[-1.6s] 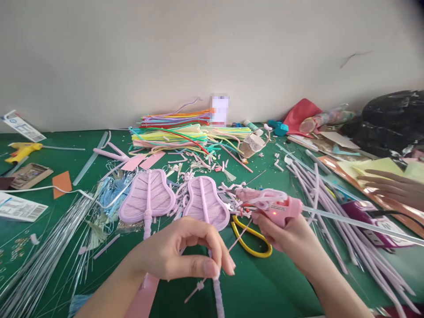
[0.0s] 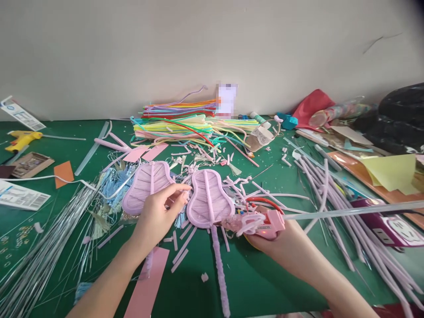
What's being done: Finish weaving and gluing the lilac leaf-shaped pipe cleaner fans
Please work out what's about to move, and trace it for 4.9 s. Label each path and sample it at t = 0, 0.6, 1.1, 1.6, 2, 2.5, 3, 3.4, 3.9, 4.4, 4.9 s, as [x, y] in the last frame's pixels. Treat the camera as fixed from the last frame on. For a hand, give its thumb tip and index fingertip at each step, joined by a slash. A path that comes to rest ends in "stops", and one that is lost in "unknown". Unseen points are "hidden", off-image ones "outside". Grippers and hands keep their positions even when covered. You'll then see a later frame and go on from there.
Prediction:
pink hot glue gun: [260, 223] [256, 225] [260, 231] [254, 248] [258, 252] [258, 248] [258, 248] [261, 246] [257, 244] stops
right hand: [247, 228]/[242, 218] [249, 231]/[244, 222] [250, 232]/[257, 235] [248, 236]/[251, 238] [255, 238]/[257, 244] stops

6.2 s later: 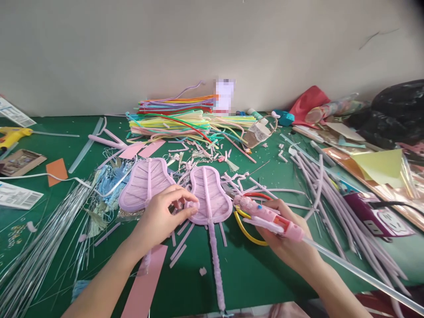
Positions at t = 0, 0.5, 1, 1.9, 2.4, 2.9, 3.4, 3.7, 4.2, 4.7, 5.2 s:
pink hot glue gun: [270, 219] [270, 219] [270, 218] [267, 217] [265, 216] [265, 214] [267, 215] [266, 214] [264, 215] stops
small lilac pipe cleaner snippet: [195, 206] [211, 218] [209, 216] [210, 221] hidden hidden hidden hidden hidden hidden hidden
left hand: [198, 208]/[198, 203] [209, 221]/[216, 216] [207, 218]/[212, 214] [213, 222]/[210, 227] [210, 232]/[216, 223] [207, 231]/[215, 221] [207, 230]/[215, 226] [205, 230]/[215, 224] [208, 228]/[214, 224] [209, 221]/[214, 223] [208, 222]/[213, 225]

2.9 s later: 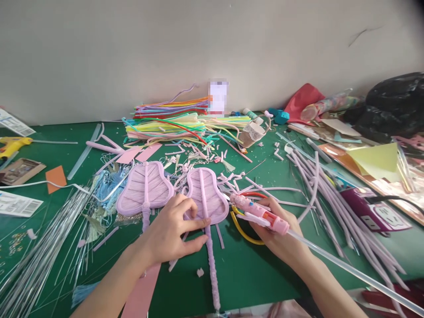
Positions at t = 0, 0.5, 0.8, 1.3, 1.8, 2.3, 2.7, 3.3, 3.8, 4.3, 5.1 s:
pink hot glue gun: [260, 214] [262, 215] [261, 214] [260, 215] [258, 214] [257, 214] [257, 214] [258, 214] [258, 212] [257, 212] [240, 162]
left hand: [204, 233]/[211, 222] [203, 232]/[211, 228] [201, 231]/[211, 225] [204, 230]/[210, 225] [205, 223]/[210, 224] [204, 224]/[210, 226] [207, 226]/[213, 226] [206, 228]/[213, 221] [197, 209]/[194, 214] [177, 193]/[175, 212] [178, 193]/[177, 197]
right hand: [249, 215]/[253, 212] [250, 215]/[256, 213] [249, 214]/[254, 212] [248, 214]/[255, 213] [248, 215]/[251, 212] [248, 215]/[249, 211] [247, 214]/[247, 207] [249, 214]/[249, 210] [248, 215]/[249, 209] [247, 213]/[247, 207] [230, 169]/[233, 172]

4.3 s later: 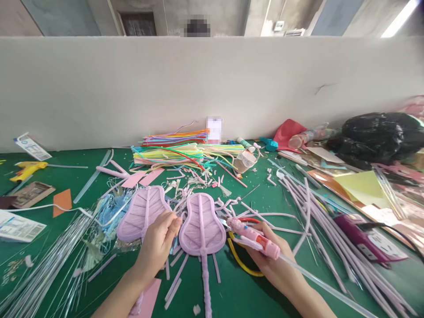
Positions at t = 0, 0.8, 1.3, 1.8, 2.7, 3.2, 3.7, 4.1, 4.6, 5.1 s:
pink hot glue gun: [254, 238] [233, 190] [220, 178] [233, 172] [230, 177] [233, 175] [236, 173] [232, 176] [252, 178] [256, 187]
left hand: [178, 218]/[174, 237] [179, 218]/[177, 222] [166, 212]/[173, 201] [170, 208]/[178, 192] [198, 199]/[196, 200] [201, 196]/[200, 198] [196, 226]/[197, 224] [188, 218]/[187, 227] [171, 190]/[169, 193] [186, 179]/[186, 179]
right hand: [244, 239]/[244, 233] [225, 196]/[228, 199] [214, 185]/[215, 186] [226, 181]/[226, 178] [223, 187]/[223, 184] unknown

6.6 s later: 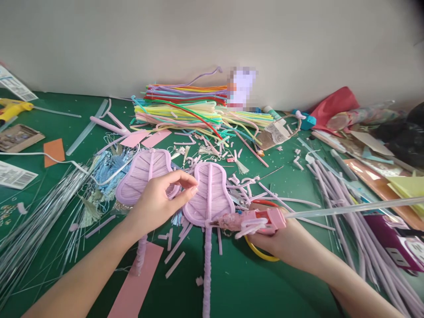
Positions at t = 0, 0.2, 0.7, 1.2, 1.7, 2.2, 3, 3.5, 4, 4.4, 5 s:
pink hot glue gun: [256, 222] [256, 222] [256, 222] [263, 224] [266, 214] [309, 186] [297, 179] stops
left hand: [196, 189]/[196, 188] [196, 189]/[196, 189] [196, 190]/[197, 190] [193, 192]/[196, 191] [194, 196]/[196, 191] [197, 204]/[201, 195] [206, 219]/[216, 216] [211, 223]/[223, 218] [211, 223]/[221, 222] [212, 222]/[214, 230] [211, 223]/[215, 227]
right hand: [252, 230]/[265, 233] [251, 230]/[263, 233] [249, 226]/[258, 233] [251, 228]/[252, 232] [252, 227]/[244, 225] [274, 196]/[279, 204] [271, 184]/[285, 194] [270, 185]/[287, 196] stops

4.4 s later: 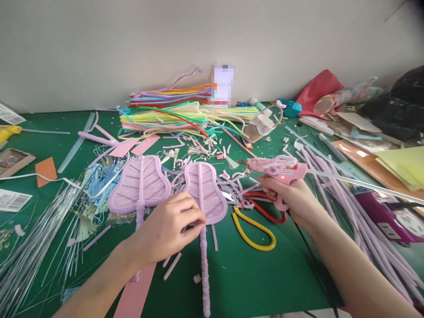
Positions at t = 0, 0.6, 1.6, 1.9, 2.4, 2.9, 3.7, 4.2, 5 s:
pink hot glue gun: [280, 170] [279, 170] [278, 170] [278, 170] [278, 170] [277, 170] [277, 170] [273, 166] [245, 140]
right hand: [258, 178]/[275, 188] [258, 179]/[274, 187] [257, 179]/[272, 186] [257, 179]/[272, 187] [257, 180]/[271, 187] [257, 180]/[271, 188] [254, 179]/[270, 189] [251, 175]/[249, 169] [237, 157]/[231, 153]

